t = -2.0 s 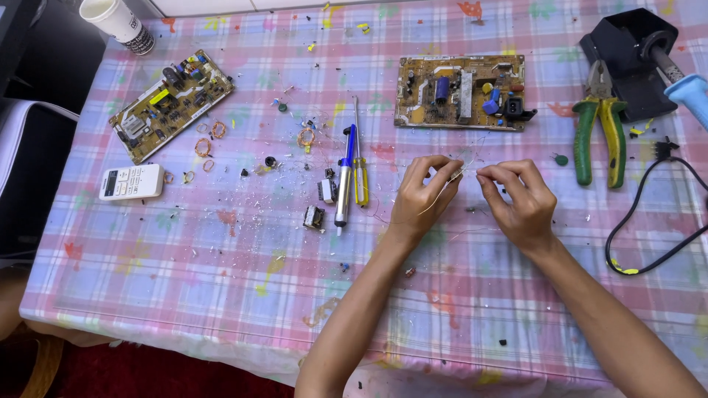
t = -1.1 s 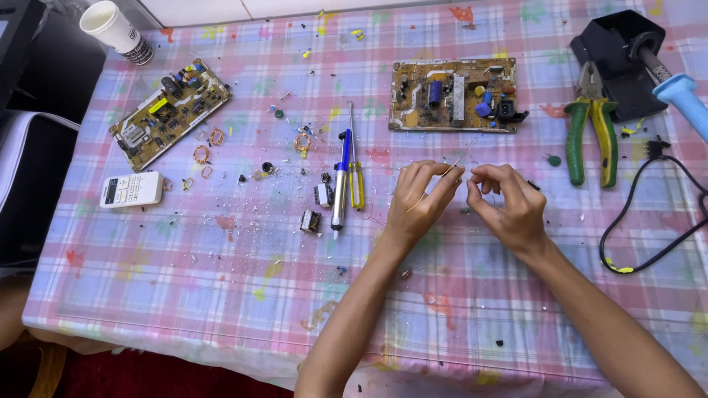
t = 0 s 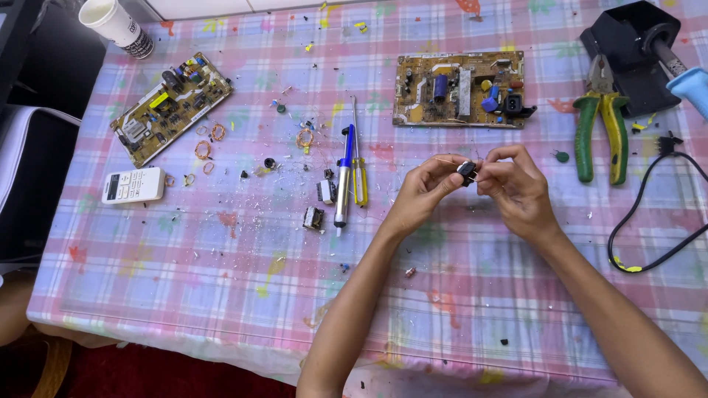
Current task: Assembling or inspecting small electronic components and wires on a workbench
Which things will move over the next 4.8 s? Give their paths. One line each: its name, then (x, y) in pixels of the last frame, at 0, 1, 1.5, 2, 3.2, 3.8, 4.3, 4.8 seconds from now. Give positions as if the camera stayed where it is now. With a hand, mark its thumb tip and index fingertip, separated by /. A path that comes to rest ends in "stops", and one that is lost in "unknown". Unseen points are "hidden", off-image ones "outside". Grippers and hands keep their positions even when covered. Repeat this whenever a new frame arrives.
small black and white transformer bobbin: (468, 171) (444, 155) (434, 151) (448, 164) (469, 177) (460, 171) (456, 167) (454, 173)
thin copper wire: (454, 163) (468, 160) (465, 160) (469, 162) (490, 211) (474, 176) (471, 170) (436, 145)
left hand: (463, 176)/(466, 162) (444, 163)/(439, 148) (439, 160)/(395, 124) (453, 172)/(449, 153) (472, 188)/(468, 167) (469, 182)/(459, 163) (465, 177)/(455, 159) (463, 176)/(459, 159)
right hand: (483, 176)/(477, 177) (482, 169)/(499, 172) (487, 172)/(502, 183) (472, 195)/(488, 159) (495, 155)/(491, 156) (479, 181)/(473, 174) (479, 182)/(480, 168) (468, 182)/(470, 163)

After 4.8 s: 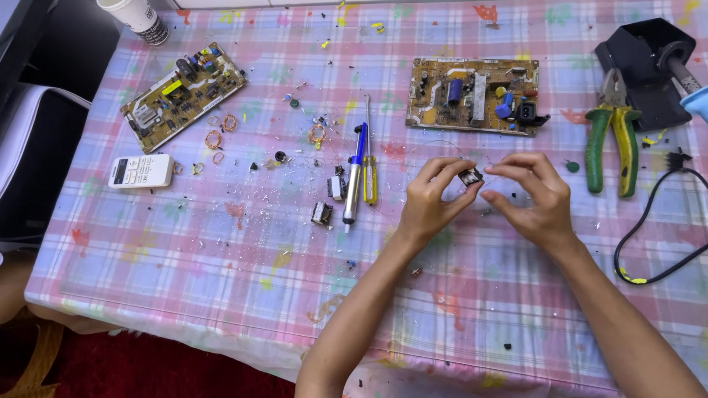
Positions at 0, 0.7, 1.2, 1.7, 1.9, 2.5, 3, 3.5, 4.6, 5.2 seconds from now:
small black and white transformer bobbin: (470, 177) hidden hidden hidden hidden hidden hidden (431, 99) (515, 84) (351, 54)
thin copper wire: (454, 148) (497, 164) (537, 140) (499, 160) (495, 166) (604, 111) outside outside (580, 75) (531, 88)
left hand: (478, 180)/(477, 163) (436, 157)/(441, 146) (430, 156)/(429, 141) (450, 164)/(449, 153) (447, 163)/(447, 152) (444, 159)/(441, 147) (441, 155)/(437, 142) (443, 111)/(438, 91) (515, 84)/(508, 72) (339, 56)/(355, 58)
right hand: (483, 186)/(487, 168) (559, 145)/(559, 144) (585, 137)/(593, 111) (560, 80)/(547, 58) (533, 90)/(517, 76) (613, 60)/(603, 39) outside outside (500, 112)/(513, 74) (493, 180)/(496, 185)

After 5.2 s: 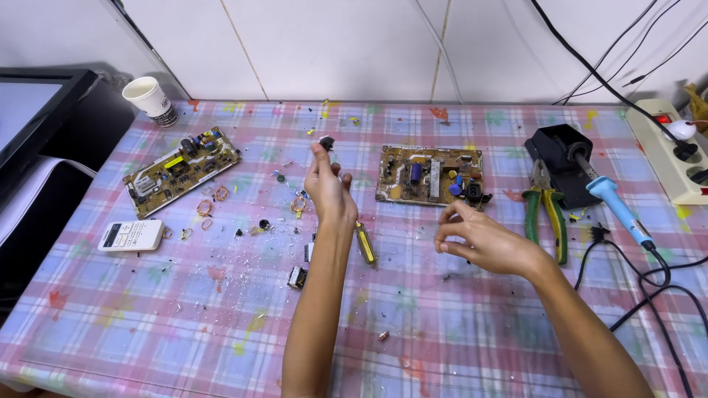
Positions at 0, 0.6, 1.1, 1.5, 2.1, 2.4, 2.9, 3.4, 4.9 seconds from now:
small black and white transformer bobbin: (326, 144) (418, 158) (339, 140) (335, 137) (338, 137) (311, 133) (329, 181) (344, 219) (344, 219)
thin copper wire: (461, 175) (431, 182) (561, 197) (555, 196) (544, 195) (553, 178) (561, 173) (540, 166) (462, 190)
left hand: (315, 147)/(330, 147) (414, 161)/(415, 151) (338, 147)/(331, 138) (337, 142)/(330, 132) (339, 146)/(334, 137) (320, 143)/(311, 133) (364, 176)/(361, 169) (435, 182)/(435, 201) (435, 181)/(453, 150)
right hand: (442, 247)/(446, 252) (448, 202)/(463, 158) (475, 209)/(477, 208) (457, 246)/(445, 212) (456, 211)/(453, 212) (497, 231)/(503, 235) (505, 214)/(497, 206) (543, 156)/(549, 131) (467, 199)/(459, 186)

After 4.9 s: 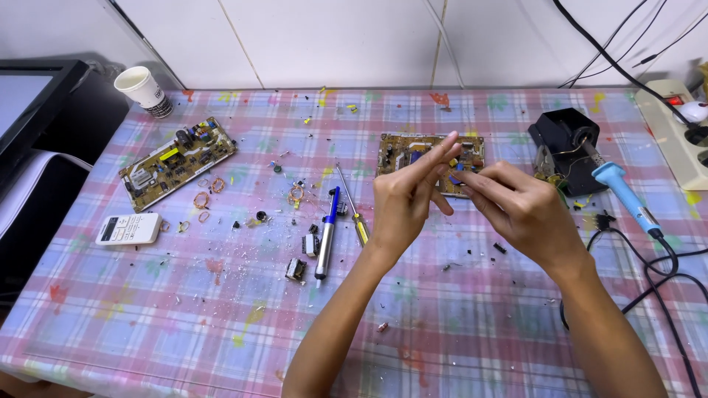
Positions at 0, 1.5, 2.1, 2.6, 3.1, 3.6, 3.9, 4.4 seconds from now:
thin copper wire: (462, 177) (455, 174) (473, 188) (429, 180) (448, 191) (455, 178) (454, 188) (436, 161)
left hand: (434, 168)/(452, 135) (453, 180)/(465, 140) (465, 204)/(483, 183) (424, 163)/(428, 139) (446, 202)/(462, 184) (448, 194)/(460, 175) (447, 207)/(465, 188) (430, 165)/(452, 152)
right hand: (468, 186)/(459, 173) (466, 184)/(467, 192) (481, 159)/(475, 162) (444, 190)/(440, 192) (457, 171)/(453, 173) (470, 170)/(465, 167) (470, 164)/(464, 162) (483, 182)/(478, 173)

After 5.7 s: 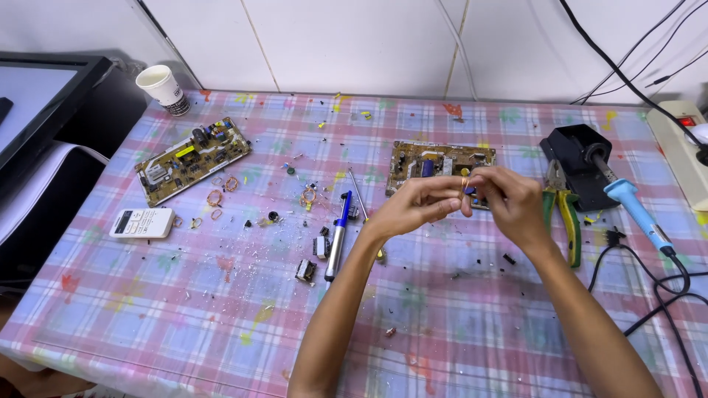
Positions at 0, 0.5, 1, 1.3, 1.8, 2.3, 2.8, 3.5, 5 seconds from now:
thin copper wire: (464, 185) (425, 151) (444, 166) (440, 175) (430, 158) (445, 161) (469, 198) (466, 197) (462, 184)
left hand: (464, 206)/(477, 182) (420, 167)/(436, 150) (452, 183)/(462, 159) (436, 189)/(448, 171) (430, 175)/(440, 154) (447, 182)/(457, 160) (459, 211)/(473, 199) (452, 210)/(471, 199) (464, 194)/(478, 190)
right hand: (476, 179)/(466, 180) (466, 193)/(459, 189) (450, 194)/(439, 194) (462, 186)/(459, 182) (446, 200)/(440, 198) (456, 189)/(449, 194) (474, 181)/(470, 180) (476, 176)/(473, 174) (474, 197)/(463, 166)

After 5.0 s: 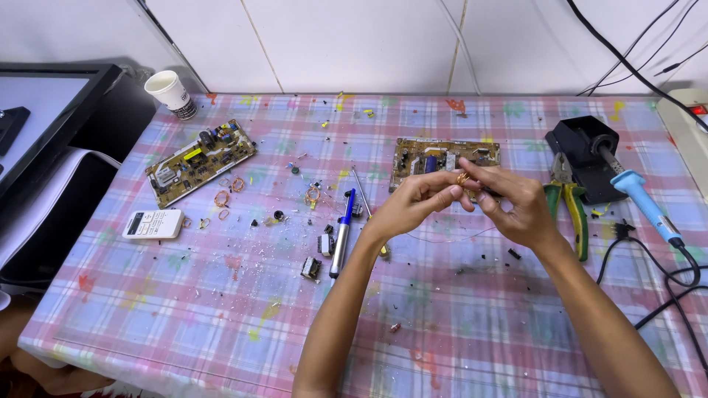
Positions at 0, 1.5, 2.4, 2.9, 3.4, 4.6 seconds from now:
thin copper wire: (462, 179) (457, 195) (468, 190) (464, 182) (437, 160) (451, 162)
left hand: (464, 189)/(479, 185) (460, 181)/(471, 195) (462, 199)/(480, 198) (461, 198)/(477, 177) (439, 175)/(449, 151) (445, 179)/(458, 153)
right hand: (476, 192)/(464, 161) (471, 186)/(465, 187) (489, 200)/(480, 179) (474, 181)/(467, 174) (457, 199)/(444, 199) (462, 204)/(453, 191)

